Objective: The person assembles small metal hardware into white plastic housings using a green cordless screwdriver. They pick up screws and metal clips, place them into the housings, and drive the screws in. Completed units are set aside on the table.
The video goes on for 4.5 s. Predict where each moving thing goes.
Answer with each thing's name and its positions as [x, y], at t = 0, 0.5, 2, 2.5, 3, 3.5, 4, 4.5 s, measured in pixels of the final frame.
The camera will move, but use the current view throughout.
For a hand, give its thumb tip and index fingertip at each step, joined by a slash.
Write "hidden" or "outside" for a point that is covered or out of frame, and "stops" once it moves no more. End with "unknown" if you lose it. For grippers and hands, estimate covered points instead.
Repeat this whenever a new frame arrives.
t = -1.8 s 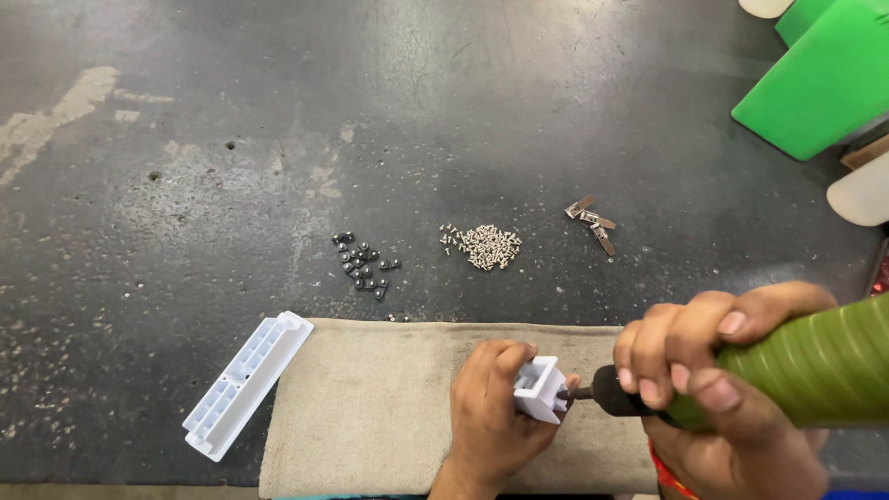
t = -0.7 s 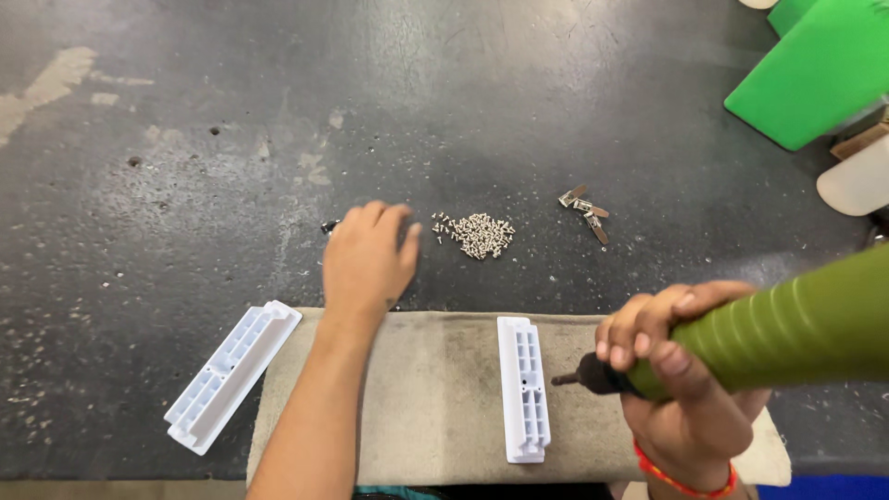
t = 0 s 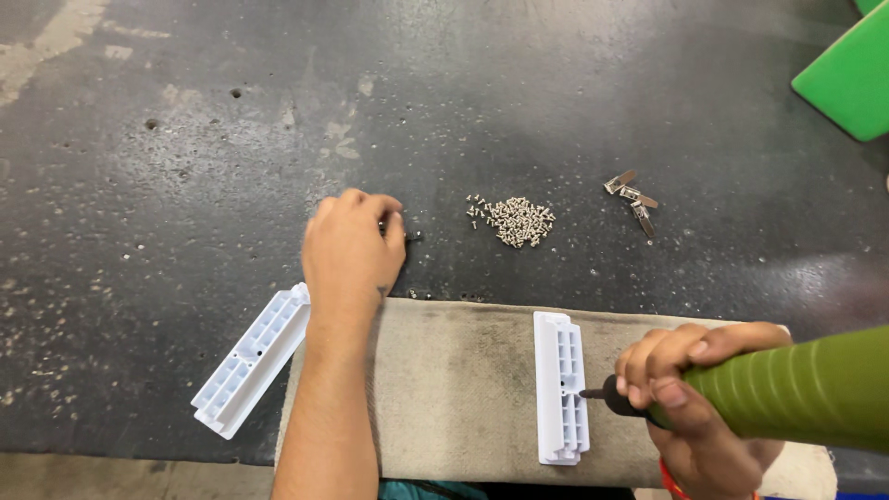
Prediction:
green electric screwdriver: [778, 389] [809, 411] outside outside [851, 426] [840, 421] [834, 422] [808, 413]
small black clamp with screws: [413, 236] hidden [573, 399] [571, 405] [567, 402] stops
left hand: [395, 215]/[395, 209] [417, 231]/[411, 225] [583, 421]/[583, 405] [570, 440]/[583, 412] [563, 432]/[573, 404] [566, 427]/[568, 413] [560, 440]/[574, 416] [562, 432]/[563, 417]
right hand: [670, 379]/[707, 350] [707, 400]/[737, 370] [772, 431]/[799, 403] [746, 422]/[779, 393] [726, 412]/[755, 390] [733, 410]/[765, 372] [727, 410]/[755, 380] [681, 400]/[716, 378]

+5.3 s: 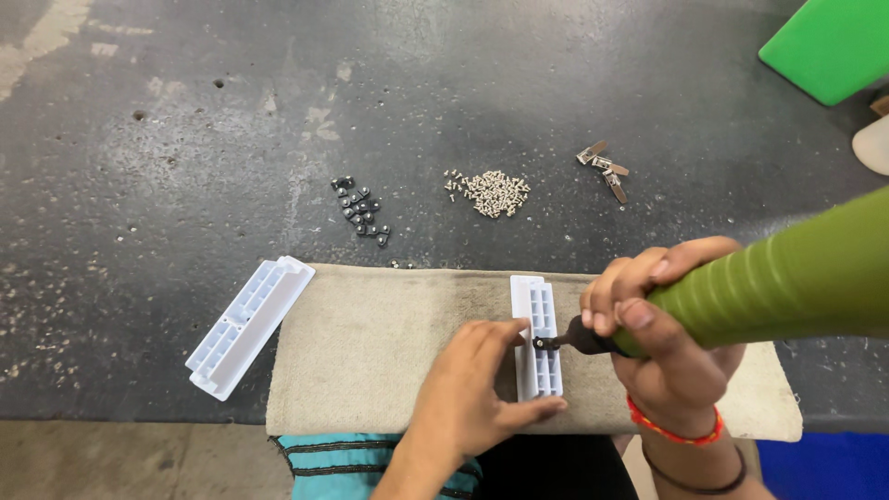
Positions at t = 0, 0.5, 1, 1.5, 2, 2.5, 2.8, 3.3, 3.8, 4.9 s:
green electric screwdriver: [743, 292] [727, 286] [707, 287] [744, 240] [870, 188] [865, 278] outside outside outside outside
white plastic housing: [536, 342] [538, 335] [533, 335] [534, 343] [545, 343] [582, 330] [607, 365] [611, 378] stops
left hand: [561, 405]/[524, 320] [558, 402]/[523, 318] [552, 403]/[516, 317] [563, 418]/[529, 333] [565, 393]/[530, 349] [638, 372]/[612, 286] [676, 375]/[611, 321] [670, 382]/[635, 345] [668, 381]/[628, 344] [665, 379]/[617, 344]
right hand: [637, 305]/[665, 286] [620, 290]/[647, 275] [588, 293]/[619, 271] [563, 311]/[604, 282] [750, 296]/[751, 255] outside outside outside outside [645, 176]/[648, 168]

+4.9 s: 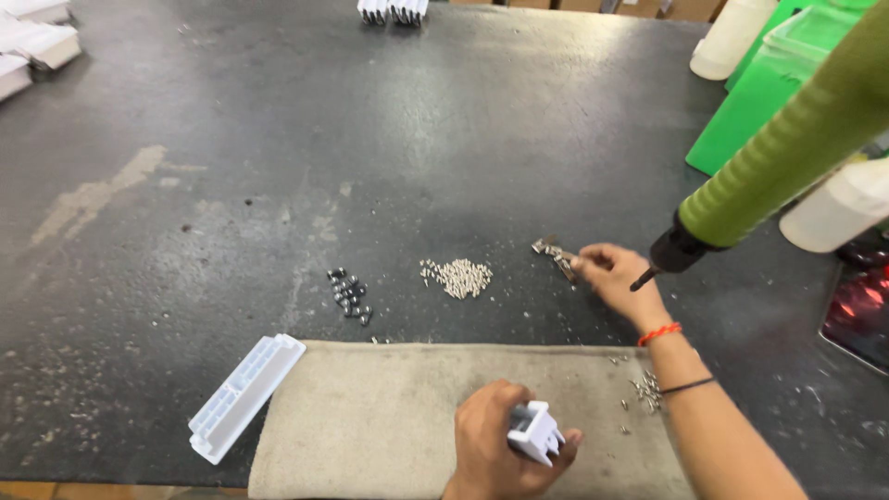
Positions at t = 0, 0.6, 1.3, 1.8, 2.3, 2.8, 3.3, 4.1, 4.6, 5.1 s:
white plastic housing: [535, 432] [532, 434] [534, 427] [539, 420] [545, 392] [510, 379] stops
flat metal clip: [567, 268] [556, 271] [555, 269] [556, 268] [535, 285] [523, 294] [535, 296] [516, 322] [515, 325] [516, 315]
left hand: [576, 433]/[528, 400] [578, 435]/[534, 403] [579, 428]/[533, 399] [581, 422]/[533, 391] [581, 436]/[550, 374] [490, 298]/[484, 294] [499, 292]/[495, 265] [507, 316]/[521, 295] [506, 316]/[519, 297] [501, 286]/[518, 300]
right hand: [573, 262]/[580, 255] [563, 284]/[572, 272] [563, 278]/[572, 256] [566, 275]/[573, 268] [554, 281]/[555, 273] [542, 286]/[543, 283] [544, 283]/[539, 279] [533, 302]/[526, 307] stops

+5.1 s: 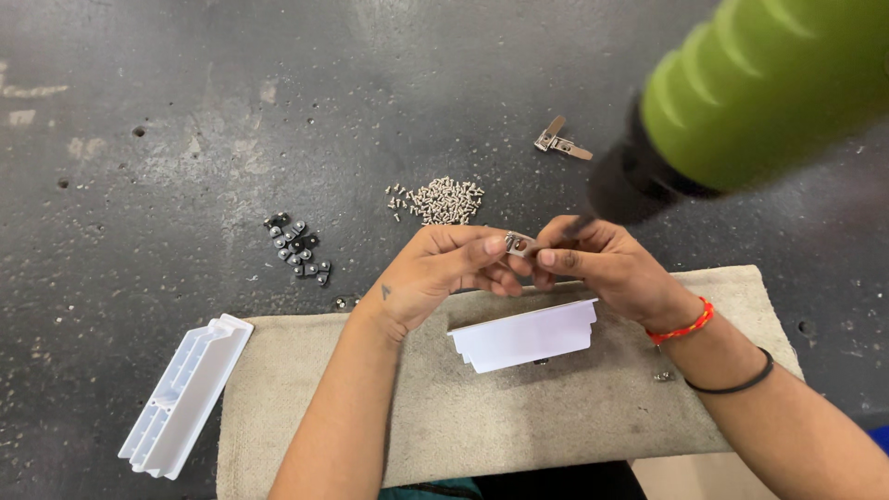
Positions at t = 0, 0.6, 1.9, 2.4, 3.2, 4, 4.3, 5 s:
flat metal clip: [522, 246] [517, 255] [514, 246] [505, 255] stops
left hand: [498, 238]/[524, 250] [496, 245]/[516, 251] [494, 238]/[505, 231] [497, 237]/[498, 241] [509, 263]/[504, 261] [501, 267]/[505, 262] [498, 265]/[506, 261] [509, 264]/[507, 264]
right hand: [547, 254]/[534, 256] [539, 258]/[527, 271] [536, 262]/[521, 272] [521, 269]/[511, 272] [520, 277]/[516, 282] stops

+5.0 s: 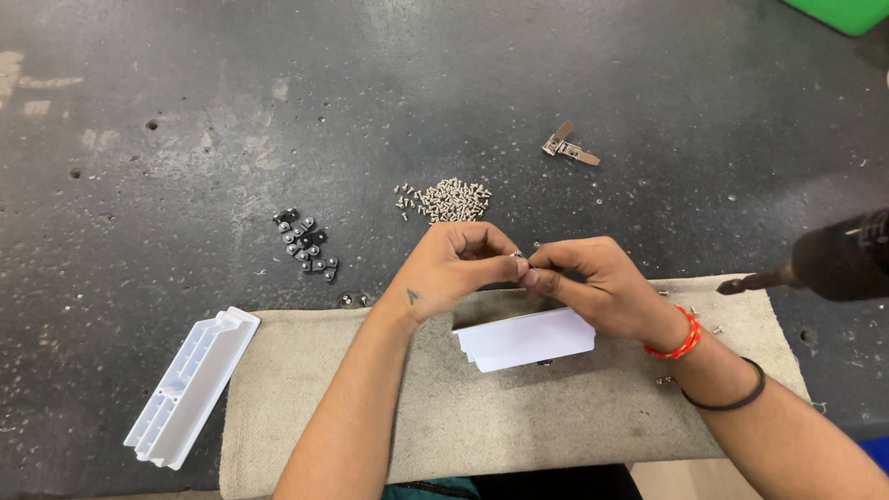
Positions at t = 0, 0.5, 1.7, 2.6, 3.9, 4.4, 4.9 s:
flat metal clip: [521, 258] [526, 257] [524, 256] [531, 273] [533, 259] stops
left hand: [519, 265]/[518, 264] [511, 260]/[519, 257] [506, 234]/[517, 259] [529, 278]/[519, 286] [508, 240]/[512, 257] [515, 244]/[502, 259] [519, 245]/[517, 253]
right hand: [532, 277]/[526, 283] [545, 271]/[526, 283] [548, 268]/[533, 282] [538, 282]/[535, 299] [562, 263]/[556, 286] [555, 267]/[551, 288] [548, 259]/[552, 287]

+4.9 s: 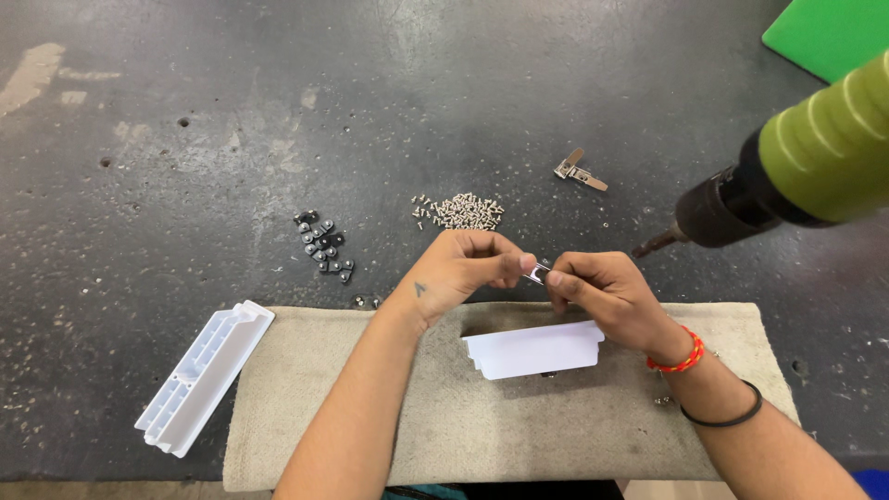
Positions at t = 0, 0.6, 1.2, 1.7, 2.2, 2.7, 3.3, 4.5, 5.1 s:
flat metal clip: [539, 274] [532, 253] [524, 259] [518, 263] [534, 255] [529, 257] [532, 259] stops
left hand: [530, 259]/[526, 267] [521, 259]/[530, 248] [507, 262]/[520, 246] [513, 265]/[524, 254] [513, 251]/[525, 236] [522, 269]/[533, 244] [523, 271]/[535, 241] [525, 270]/[535, 240] [528, 267]/[540, 232]
right hand: [555, 276]/[557, 302] [554, 268]/[542, 264] [553, 274]/[542, 263] [548, 283]/[538, 269] [543, 278]/[544, 268] [550, 268]/[547, 255] [553, 269]/[555, 264] [551, 274]/[555, 265] [538, 289]/[544, 264]

